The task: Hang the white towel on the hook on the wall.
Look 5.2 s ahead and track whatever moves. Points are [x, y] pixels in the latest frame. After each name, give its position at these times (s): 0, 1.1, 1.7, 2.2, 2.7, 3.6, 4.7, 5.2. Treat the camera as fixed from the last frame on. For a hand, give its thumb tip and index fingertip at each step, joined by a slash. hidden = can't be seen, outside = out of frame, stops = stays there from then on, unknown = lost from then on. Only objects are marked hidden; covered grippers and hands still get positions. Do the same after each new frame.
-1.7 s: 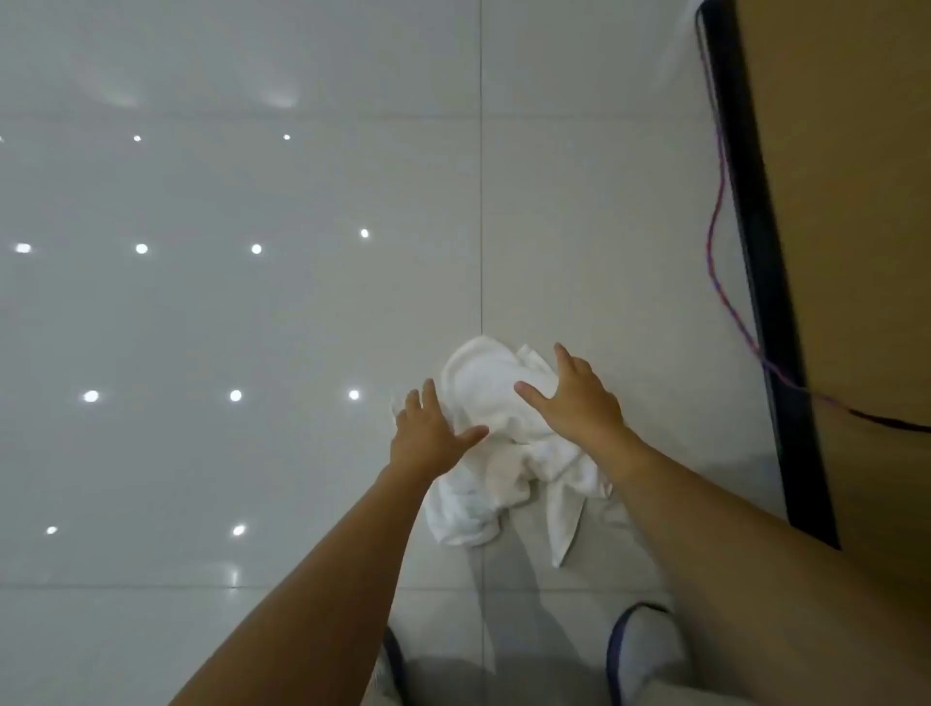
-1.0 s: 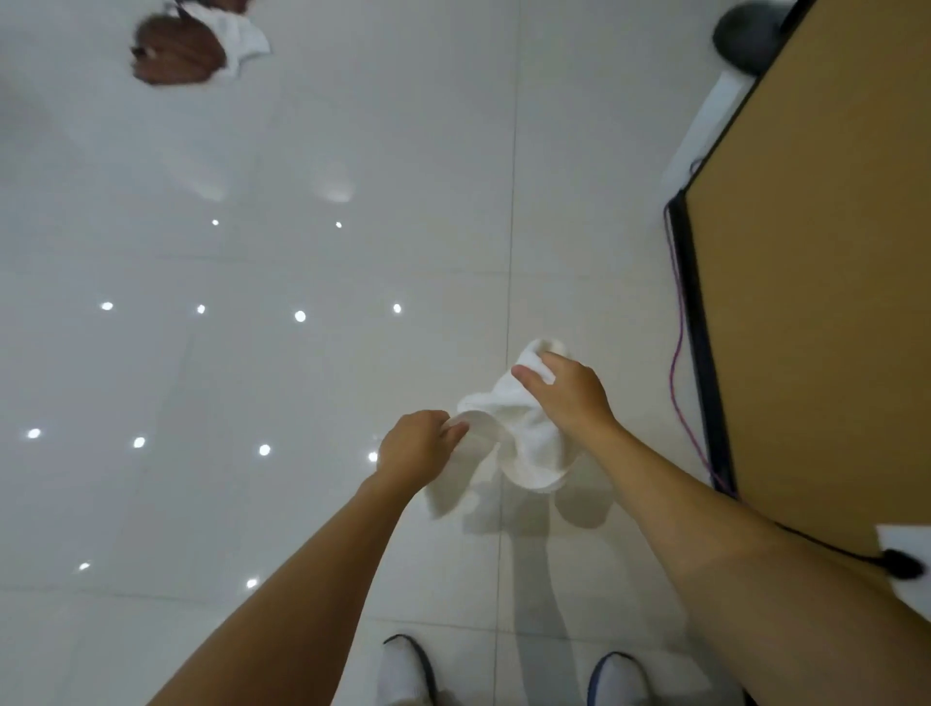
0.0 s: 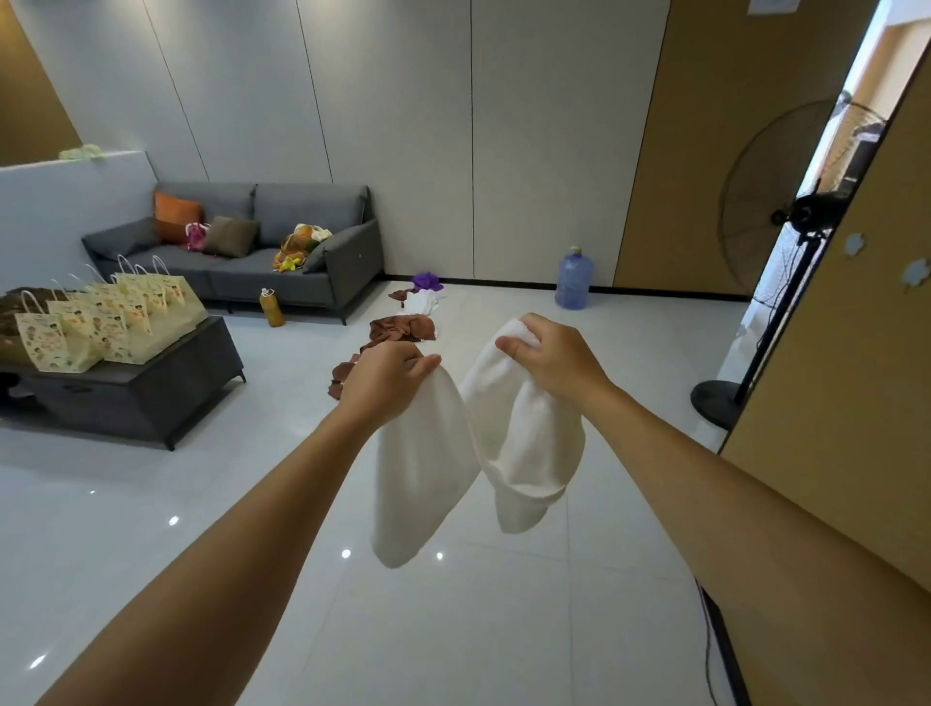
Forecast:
white towel: [477, 429] [455, 248] [436, 201] [467, 179] [454, 178] [405, 208] [393, 301] [397, 305]
left hand: [438, 352]/[420, 373] [434, 210]/[427, 223] [429, 178]/[423, 190] [458, 167]/[453, 176] [446, 164]/[442, 172] [393, 203]/[392, 208] [378, 285]/[380, 289] [384, 301]/[384, 308]
right hand: [500, 332]/[526, 348] [460, 202]/[474, 209] [444, 173]/[457, 180] [469, 162]/[479, 167] [456, 159]/[464, 162] [401, 201]/[401, 204] [395, 304]/[392, 306] [387, 290]/[389, 296]

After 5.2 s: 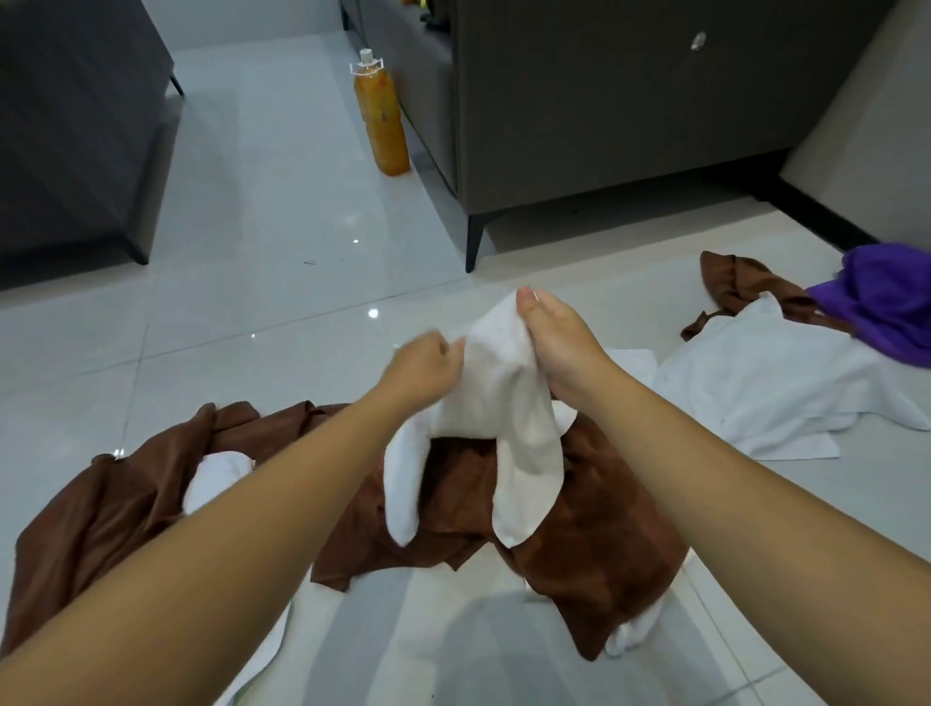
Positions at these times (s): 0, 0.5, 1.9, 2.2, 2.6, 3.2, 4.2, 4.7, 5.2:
white towel: [492, 408] [523, 382] [527, 400] [536, 391] [542, 392] [531, 291] [510, 284] [491, 263] [506, 248]
left hand: [465, 332]/[449, 354] [493, 395]/[473, 411] [452, 327]/[425, 335] [450, 297]/[433, 316] [476, 327]/[450, 276] [362, 175]/[346, 170] [362, 174]/[360, 142] [337, 96]/[327, 97] [341, 93]/[335, 93]
right hand: [518, 286]/[506, 324] [566, 266]/[559, 280] [605, 295]/[629, 326] [612, 288]/[627, 320] [640, 278]/[635, 310] [651, 170]/[652, 165] [686, 157]/[691, 144] [701, 147]/[705, 167] [697, 145]/[709, 154]

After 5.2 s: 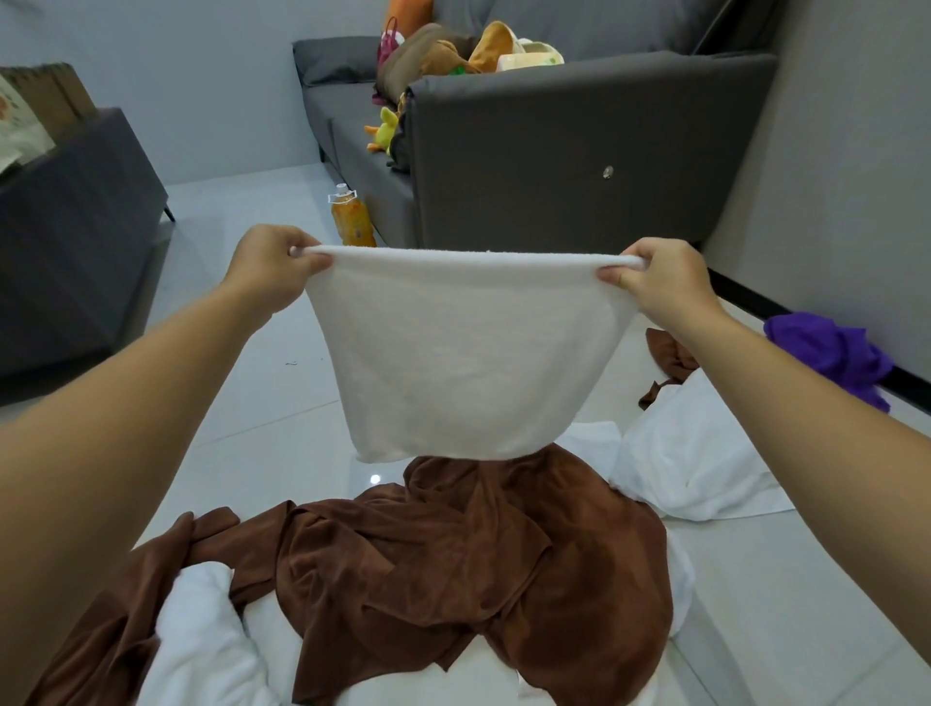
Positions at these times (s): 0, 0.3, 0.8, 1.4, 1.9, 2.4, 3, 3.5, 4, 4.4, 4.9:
white towel: [465, 349] [472, 326] [463, 366] [451, 302] outside hidden hidden hidden hidden hidden hidden
left hand: [327, 244]/[321, 242] [321, 220]/[320, 228] [306, 233]/[317, 243] [345, 204]/[330, 213] outside unknown
right hand: [602, 265]/[612, 270] [610, 243]/[627, 253] [601, 267]/[607, 273] [555, 205]/[562, 220] outside unknown

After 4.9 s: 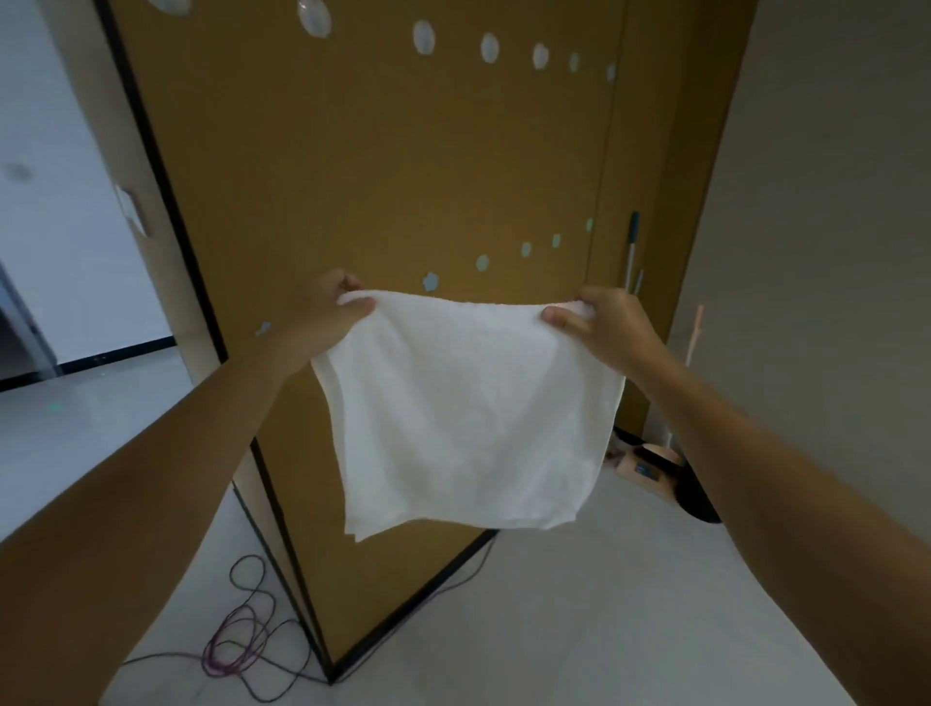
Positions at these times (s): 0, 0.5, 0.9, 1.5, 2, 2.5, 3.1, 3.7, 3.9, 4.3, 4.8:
white towel: [465, 408] [377, 346] [355, 282] [304, 268] [261, 232] [236, 193] [215, 150] [221, 160] [224, 167] stops
left hand: [369, 296]/[363, 291] [313, 247]/[300, 258] [288, 195]/[293, 208] [238, 145]/[233, 160] [180, 108]/[178, 93] [156, 40]/[177, 44] outside outside [142, 13]/[134, 16] [156, 26]/[147, 27] [199, 74]/[148, 25]
right hand: [541, 308]/[566, 325] [428, 239]/[441, 246] [385, 201]/[386, 208] [318, 159]/[320, 166] [261, 105]/[264, 117] [229, 58]/[225, 40] outside outside/[185, 1] [196, 19]/[223, 43] [208, 19]/[214, 39] [230, 69]/[228, 34]

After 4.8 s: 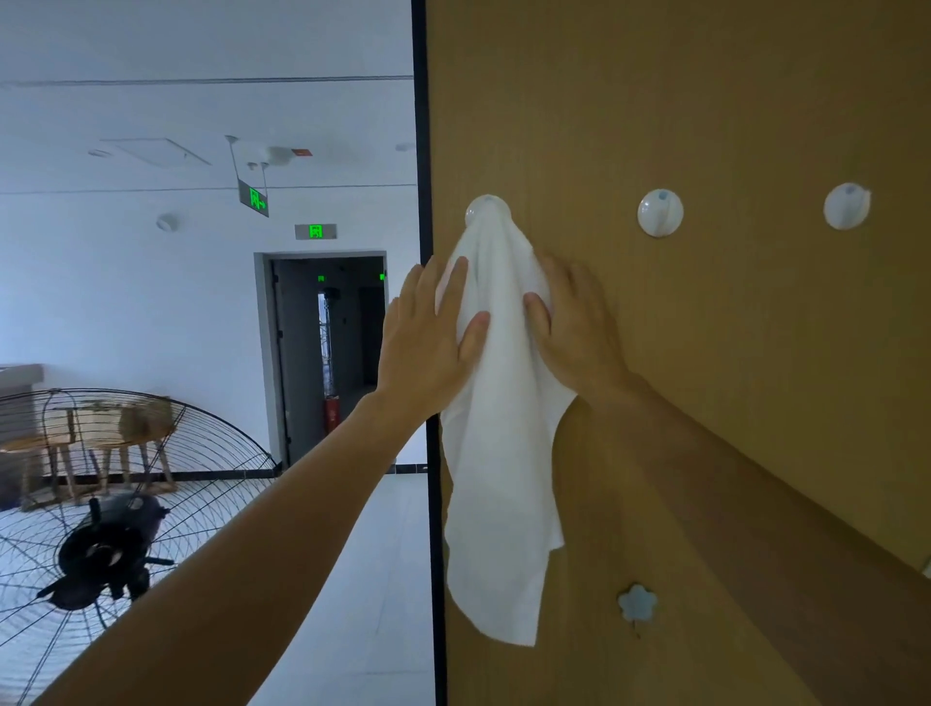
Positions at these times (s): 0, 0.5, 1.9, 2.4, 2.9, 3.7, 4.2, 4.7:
left hand: [487, 307]/[457, 259] [477, 344]/[448, 285] unknown
right hand: [532, 292]/[541, 253] [527, 327]/[544, 276] unknown

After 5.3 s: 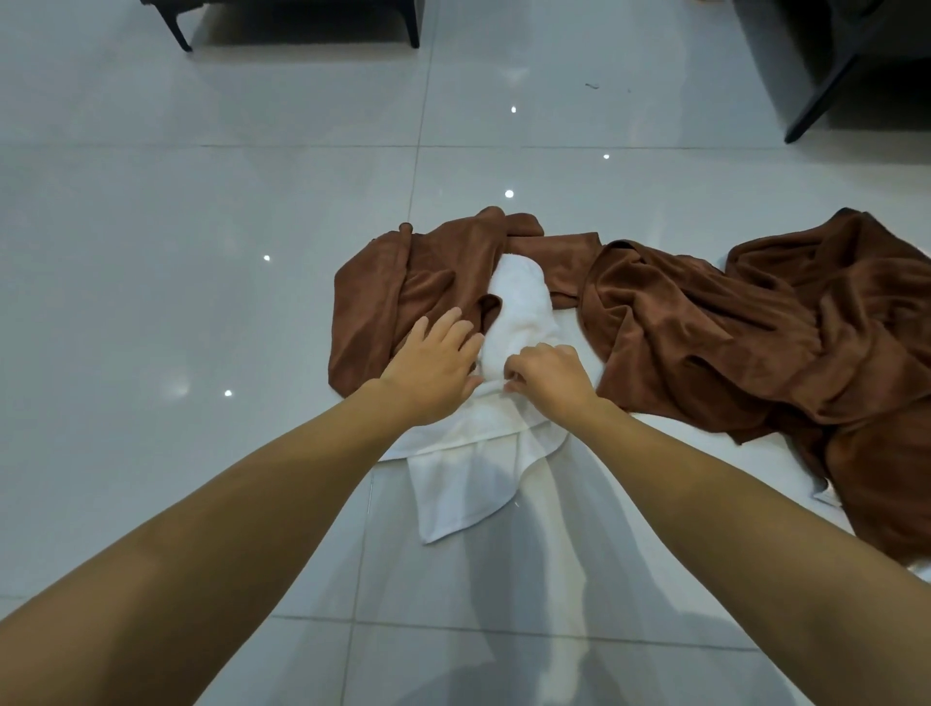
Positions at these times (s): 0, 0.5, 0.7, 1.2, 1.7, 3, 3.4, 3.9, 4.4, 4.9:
white towel: [492, 408] [511, 388] [541, 360] [537, 335] [539, 338] [586, 230] [595, 264] [609, 320] [607, 249] [614, 275]
left hand: [483, 370]/[480, 327] [530, 300]/[517, 323] [571, 211]/[547, 255] [540, 86]/[539, 153] [599, 180]/[596, 188] [520, 17]/[619, 78] [561, 41]/[603, 105] [649, 200]/[656, 236] [572, 70]/[628, 115] [602, 98]/[643, 147]
right hand: [504, 377]/[507, 370] [553, 252]/[561, 259] [604, 186]/[604, 205] [598, 207]/[591, 202] [607, 181]/[594, 237] [645, 183]/[626, 208] [713, 143]/[684, 201] [706, 125]/[707, 190] [689, 157]/[634, 260] [753, 76]/[637, 170]

